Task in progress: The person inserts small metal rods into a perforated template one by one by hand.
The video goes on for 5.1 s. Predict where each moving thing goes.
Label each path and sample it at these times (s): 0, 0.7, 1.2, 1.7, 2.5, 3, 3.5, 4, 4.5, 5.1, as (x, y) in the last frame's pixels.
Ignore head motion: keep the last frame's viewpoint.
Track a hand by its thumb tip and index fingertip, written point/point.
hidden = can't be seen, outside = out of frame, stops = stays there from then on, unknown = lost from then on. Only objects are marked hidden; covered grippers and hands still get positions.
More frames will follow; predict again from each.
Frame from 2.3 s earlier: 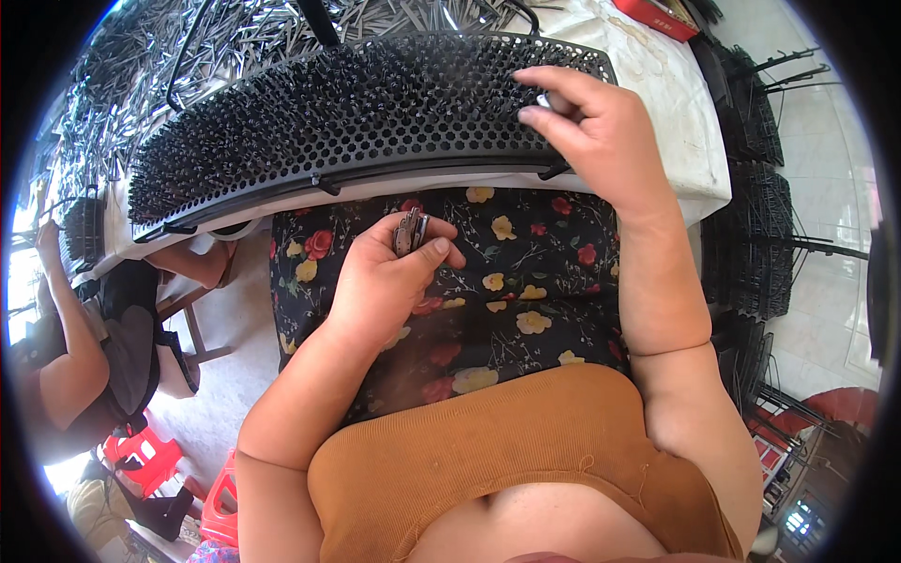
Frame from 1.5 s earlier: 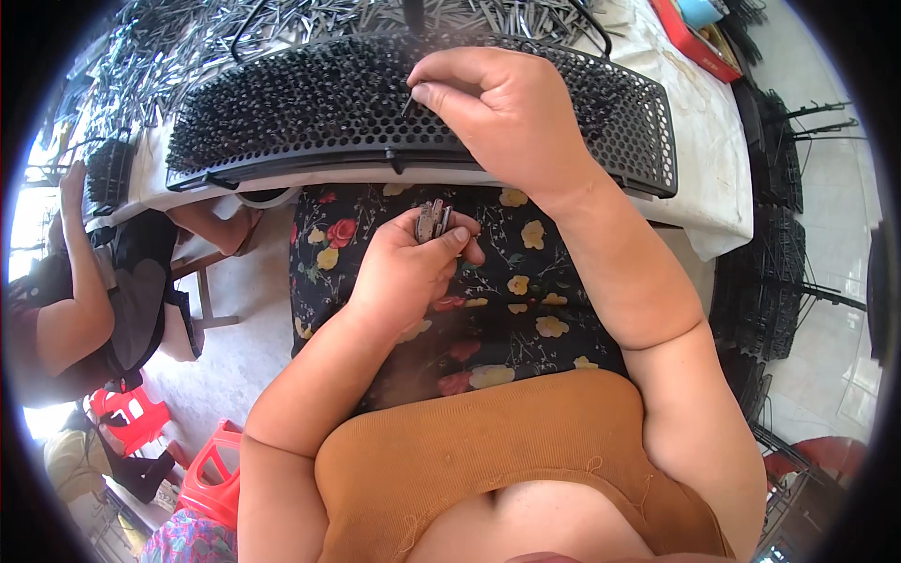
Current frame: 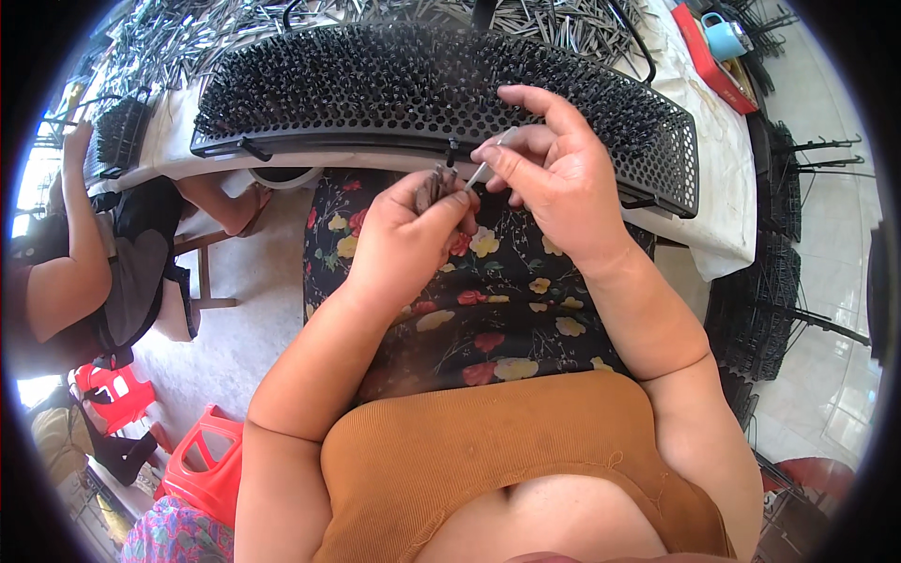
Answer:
bundle of small metal rods: (442, 187) (429, 188) (426, 190) (434, 193) (434, 193) (436, 195) (434, 199) (432, 206) stops
small metal rod: (481, 167) (484, 148) (486, 134) hidden hidden hidden hidden hidden hidden hidden
small bunch of metal rods: hidden hidden hidden hidden hidden hidden hidden (473, 186) (544, 106) (529, 117)
left hand: (460, 191)/(469, 193) (449, 191)/(466, 185) (455, 197)/(470, 194) (455, 201)/(465, 196) (457, 200)/(470, 193) (455, 203)/(467, 196) (456, 203)/(469, 201) (464, 204)/(479, 200) (468, 215)/(478, 213) (468, 216)/(473, 215)
right hand: (493, 150)/(501, 104) (471, 90)/(485, 77) (509, 104)/(517, 88) (507, 100)/(506, 84) (505, 114)/(491, 94) (499, 95)/(488, 78) (472, 194)/(455, 165) (482, 188)/(470, 160) (570, 109)/(577, 95) (557, 116)/(560, 107)

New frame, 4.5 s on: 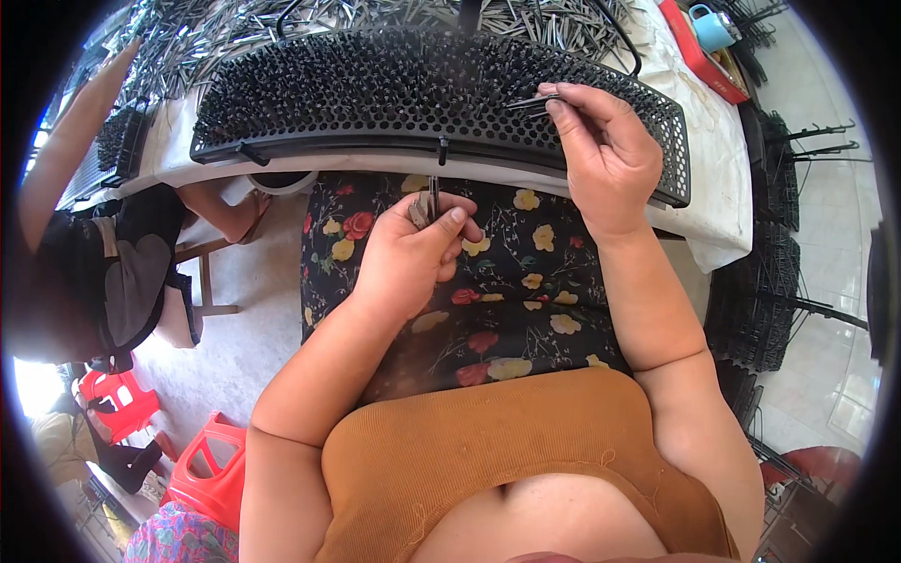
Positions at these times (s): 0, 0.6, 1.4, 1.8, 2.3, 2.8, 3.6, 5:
bundle of small metal rods: (425, 207) (425, 206) (424, 206) (424, 205) (424, 207) (450, 230) (447, 221) (441, 222)
small bunch of metal rods: (529, 101) (516, 112) (508, 95) (533, 101) hidden hidden hidden hidden
left hand: (461, 211)/(471, 209) (461, 213)/(466, 211) (459, 216)/(464, 213) (458, 215)/(466, 211) (457, 218)/(465, 212) (475, 238)/(497, 226) (476, 228)/(491, 228) (469, 233)/(484, 227)
right hand: (555, 103)/(561, 89) (544, 111)/(546, 101) (519, 100)/(510, 83) (552, 97)/(549, 75) (529, 110)/(526, 90) (464, 238)/(451, 211) (573, 121)/(577, 104) (552, 118)/(540, 84)

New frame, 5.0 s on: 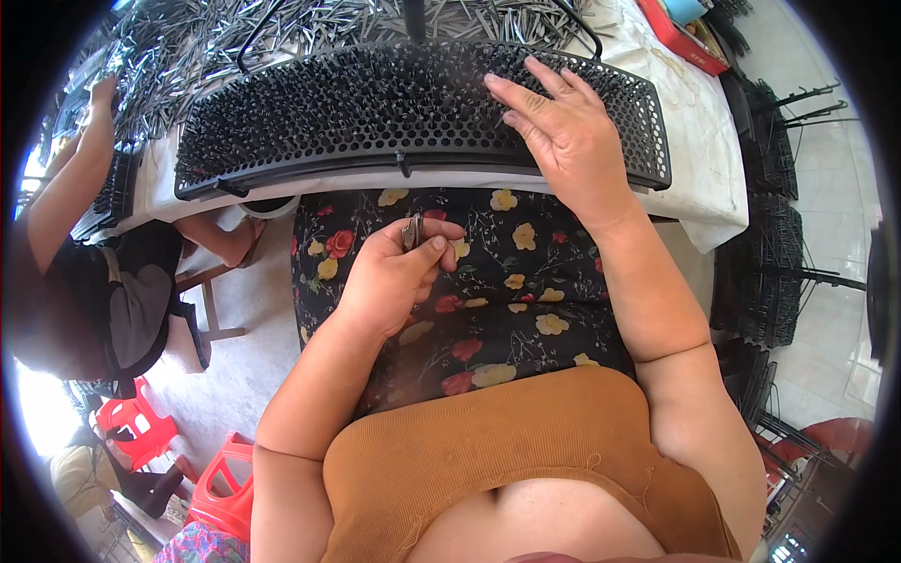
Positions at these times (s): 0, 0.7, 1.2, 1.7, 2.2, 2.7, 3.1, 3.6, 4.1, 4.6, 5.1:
bundle of small metal rods: (412, 234) (421, 234) (440, 258) hidden hidden hidden hidden hidden hidden hidden hidden
small bunch of metal rods: hidden hidden hidden (510, 179) (557, 123) (559, 122) (561, 122) hidden hidden hidden hidden
left hand: (441, 241)/(456, 233) (448, 242)/(466, 234) (475, 276)/(485, 278) (479, 256)/(493, 259) (480, 260)/(485, 256) (486, 268)/(488, 257) (481, 264)/(486, 257) (483, 265)/(486, 258) (501, 282)/(502, 264) (498, 280)/(495, 256) (748, 387)/(765, 343)
right hand: (509, 115)/(488, 83) (525, 132)/(523, 111) (452, 260)/(440, 245) (528, 167)/(526, 143) (578, 124)/(580, 110) (557, 122)/(552, 102) (579, 114)/(574, 97) (561, 122)/(555, 104) (482, 255)/(477, 238) (585, 134)/(596, 129) (590, 135)/(603, 109)

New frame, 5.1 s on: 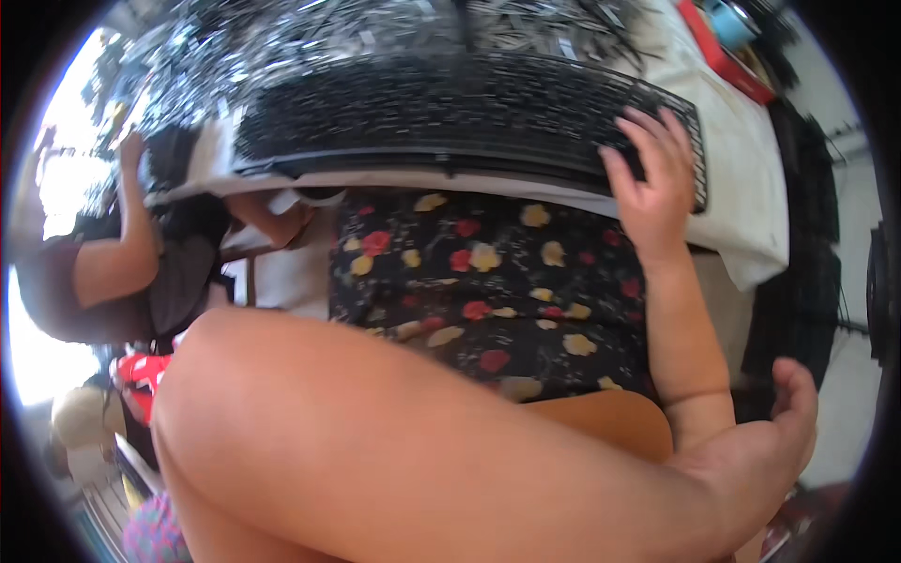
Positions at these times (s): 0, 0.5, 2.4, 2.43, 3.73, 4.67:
left hand: (752, 421)/(775, 373) (618, 360)/(636, 353) (446, 221)/(439, 198) (445, 221)/(439, 199) (440, 233)/(437, 218) (420, 241)/(417, 200)
right hand: (612, 149)/(624, 122) (622, 151)/(638, 140) (540, 19)/outside (539, 21)/outside (499, 11)/outside outside

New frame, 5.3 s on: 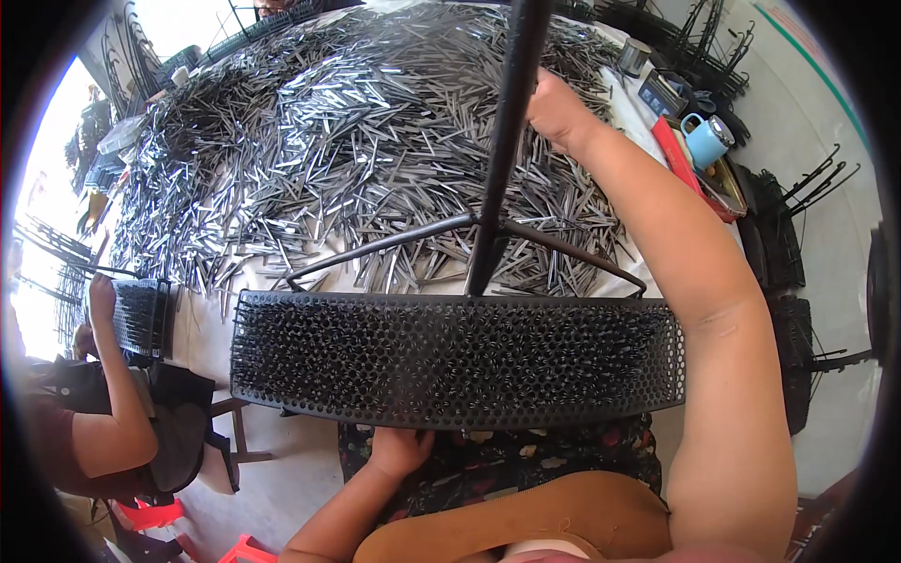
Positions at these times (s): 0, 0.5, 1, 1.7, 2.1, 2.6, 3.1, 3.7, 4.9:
large handful of metal rods: hidden (505, 108) (558, 104) (519, 520) (525, 538) (519, 538) (513, 532) (522, 541) (490, 531)
left hand: (429, 429)/(428, 396) (428, 426)/(428, 397) (426, 420)/(426, 396) (517, 525)/(487, 446) (521, 488)/(532, 485) (511, 491)/(524, 480) (483, 482)/(496, 475) (513, 532)/(513, 485) (449, 478)/(454, 456)
right hand: (502, 112)/(497, 85) (502, 134)/(505, 119) (546, 64)/(546, 73) (499, 536)/(497, 526) (508, 546)/(487, 532) (505, 542)/(481, 528) (513, 544)/(477, 527) (509, 544)/(473, 517) (475, 549)/(447, 523)

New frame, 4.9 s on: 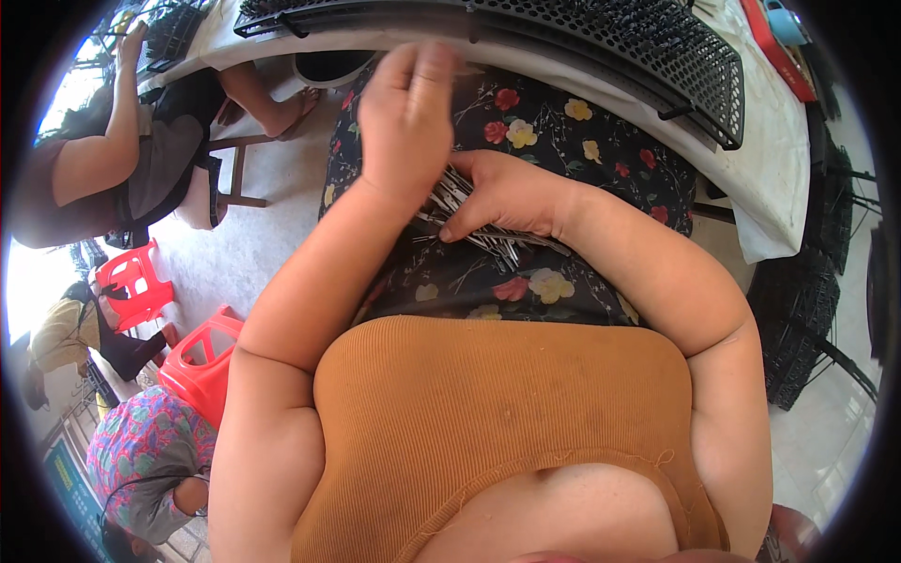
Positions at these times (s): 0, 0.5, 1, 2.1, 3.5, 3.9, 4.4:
large handful of metal rods: (472, 218) (508, 189) (536, 182) (495, 163) (562, 176) (560, 172) (562, 162)
few loose metal rods: hidden (433, 185) hidden hidden (469, 99) (505, 190) (554, 219)
left hand: (437, 49)/(452, 58) (410, 169)/(418, 155) (458, 141)/(463, 178) (364, 145)/(363, 146) (449, 128)/(458, 82) (506, 209)/(516, 164) (536, 220)/(575, 184)
right hand: (443, 234)/(419, 195) (496, 182)/(472, 162) (531, 161)/(507, 154) (487, 201)/(473, 165) (544, 169)/(538, 150) (541, 163)/(540, 148) (547, 149)/(536, 150)

